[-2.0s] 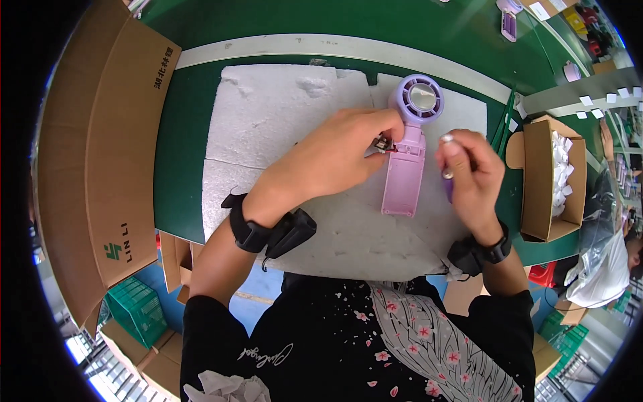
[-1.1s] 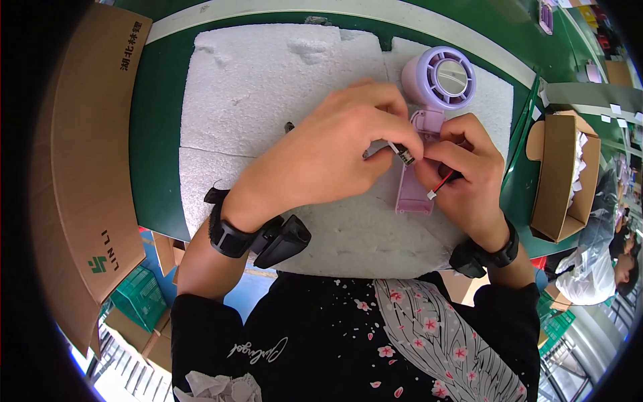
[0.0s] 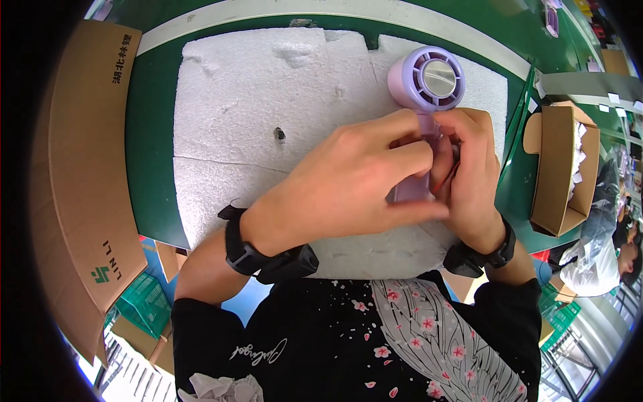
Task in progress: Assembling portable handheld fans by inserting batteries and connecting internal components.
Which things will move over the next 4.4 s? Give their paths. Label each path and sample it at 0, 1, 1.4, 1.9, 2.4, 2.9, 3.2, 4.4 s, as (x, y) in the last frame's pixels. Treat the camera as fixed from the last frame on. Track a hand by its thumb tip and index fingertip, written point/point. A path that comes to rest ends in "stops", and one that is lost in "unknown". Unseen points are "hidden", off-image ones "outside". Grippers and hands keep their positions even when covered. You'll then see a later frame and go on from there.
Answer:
small green circuit board: (396, 143) (392, 140) (397, 133) (404, 129) (405, 130) (414, 128) (422, 132) (428, 132)
left hand: (426, 194)/(420, 173) (404, 161)/(414, 138) (386, 159)/(411, 131) (390, 159)/(403, 125) (389, 157)/(402, 126) (394, 149)/(420, 115) (392, 147)/(430, 116) (387, 139)/(419, 123)
right hand: (434, 147)/(435, 112) (423, 160)/(421, 145) (422, 162)/(419, 149) (420, 157)/(421, 143) (420, 159)/(420, 143) (421, 156)/(421, 144) (419, 153)/(435, 123) (422, 144)/(441, 112)

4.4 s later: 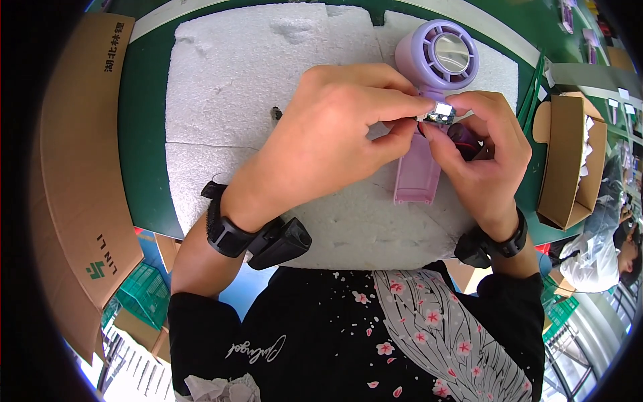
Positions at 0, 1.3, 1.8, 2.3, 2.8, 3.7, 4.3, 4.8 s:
lilac handheld fan: (431, 105) (431, 102) (430, 103) (431, 105) (420, 87) (416, 92) stops
purple battery pack: (463, 141) (470, 150) (471, 152) (473, 147) (461, 142) (438, 130) (410, 118) (404, 112)
small green circuit board: (437, 115) (430, 123) (432, 123) (430, 129) (413, 108) (402, 113) (367, 92) (362, 89)
left hand: (393, 121)/(428, 105) (399, 137)/(428, 106) (399, 127)/(424, 105) (393, 125)/(438, 116) (388, 122)/(425, 101) (381, 125)/(409, 102) (347, 107)/(373, 82) (341, 102)/(368, 77)
right hand: (430, 127)/(450, 94) (438, 135)/(445, 112) (439, 133)/(446, 112) (434, 134)/(453, 107) (452, 164)/(462, 118) (446, 151)/(455, 153) (430, 129)/(434, 127) (427, 134)/(431, 129)

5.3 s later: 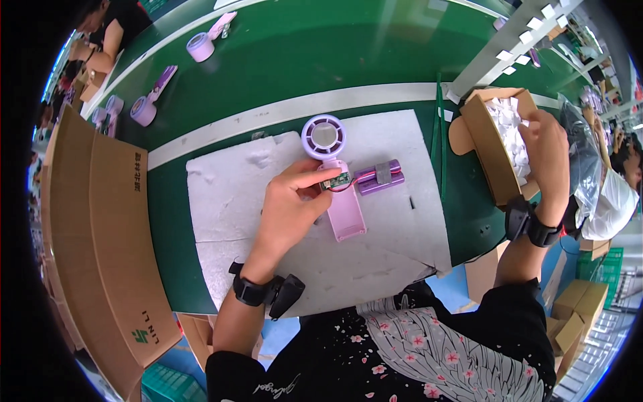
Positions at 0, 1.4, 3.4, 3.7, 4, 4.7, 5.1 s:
lilac handheld fan: (335, 174) (335, 174) (344, 169) (347, 171) stops
purple battery pack: (380, 177) (387, 222) (372, 219) (373, 220) (372, 221) (367, 218) (365, 217)
small green circuit board: (337, 181) (347, 183) hidden hidden hidden hidden (354, 184)
left hand: (325, 195)/(336, 169) (338, 197)/(346, 172) (340, 195)/(355, 172) (339, 193)/(355, 172) (340, 194)/(355, 172) (352, 209)/(355, 172) (352, 215)/(355, 174)
right hand: (510, 135)/(514, 117) (410, 250)/(354, 194) (388, 243)/(365, 209) (391, 243)/(365, 210) (389, 245)/(364, 210) (381, 241)/(362, 195) (374, 238)/(351, 189)

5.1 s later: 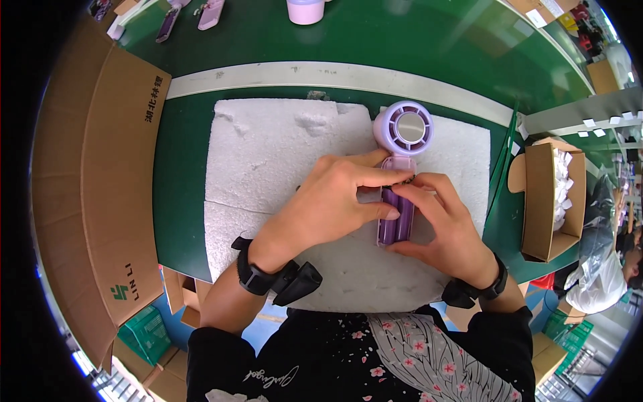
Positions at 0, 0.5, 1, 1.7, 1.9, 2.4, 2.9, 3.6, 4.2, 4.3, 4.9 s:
lilac handheld fan: (401, 166) (416, 150) (539, 57) stops
purple battery pack: (396, 216) (408, 196) (534, 67) stops
small green circuit board: (404, 182) (417, 161) hidden hidden hidden hidden hidden hidden hidden hidden hidden
lilac handheld fan: hidden outside outside (499, 118) (521, 174) (529, 196) (529, 196) (529, 196) hidden hidden hidden
lilac handheld fan: (211, 13) (211, 13) (211, 13) (211, 13) (211, 13) outside (435, 184) (415, 303) stops
large cardboard box with flaps: (100, 196) (100, 196) (100, 196) (100, 196) (100, 196) (100, 196) (100, 196) (117, 204) (115, 206) (112, 216) (105, 242)
bunch of purple battery packs: hidden hidden hidden hidden hidden hidden hidden (109, 157) (109, 157) (109, 157) (119, 167)
left hand: (390, 214)/(408, 172) (398, 202)/(417, 153) (394, 177)/(401, 153) (406, 170)/(411, 148) (363, 131)/(354, 95) (292, 33)/(278, 23) (420, 228)/(417, 207) (184, 281)/(159, 262) (190, 249)/(118, 219) (186, 256)/(116, 216) (135, 214)/(119, 193)
right hand: (399, 242)/(399, 187) (404, 227)/(409, 180) (454, 40)/(463, 4) (516, 160)/(509, 117) (517, 201)/(517, 170) (422, 190)/(420, 181) (431, 176)/(450, 122) (467, 175)/(469, 126) (85, 111)/(103, 78) (104, 125)/(120, 86) (120, 162)/(132, 108)

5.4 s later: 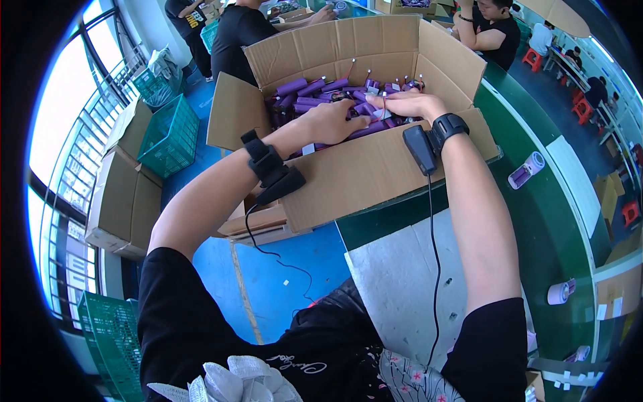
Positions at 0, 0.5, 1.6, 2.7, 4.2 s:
bunch of purple battery packs: (374, 113) (377, 110) (375, 109) (377, 110) (400, 106)
left hand: (370, 127)/(355, 103) (366, 129)/(337, 100) (360, 111)/(351, 90) (377, 98)/(358, 98) (407, 79)/(388, 86)
right hand: (369, 95)/(396, 90) (375, 87)/(390, 90) (375, 93)/(378, 89) (370, 89)/(372, 85) (389, 67)/(388, 85)

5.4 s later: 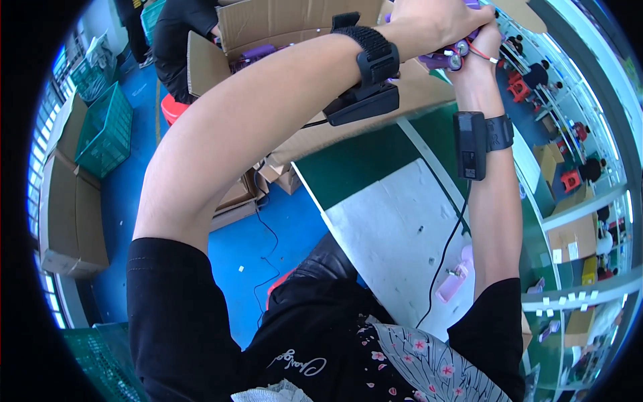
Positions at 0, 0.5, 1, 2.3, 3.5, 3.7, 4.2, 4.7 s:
bunch of purple battery packs: (450, 42) (529, 128) (394, 133) (379, 144) stops
purple battery pack: hidden hidden hidden (503, 255) (445, 266) (450, 262) (454, 282) (439, 290)
left hand: (492, 4)/(460, 0) (564, 117)/(536, 92) (417, 136)/(401, 123) (343, 128)/(337, 87) (416, 251)/(427, 248) (416, 246)/(425, 242) (419, 257)/(426, 250) (424, 264)/(431, 260)
right hand: (487, 6)/(460, 13) (563, 101)/(531, 79) (413, 125)/(405, 119) (509, 243)/(493, 241) (442, 263)/(451, 259) (447, 259)/(457, 254) (460, 274)/(458, 272) (424, 278)/(436, 269)

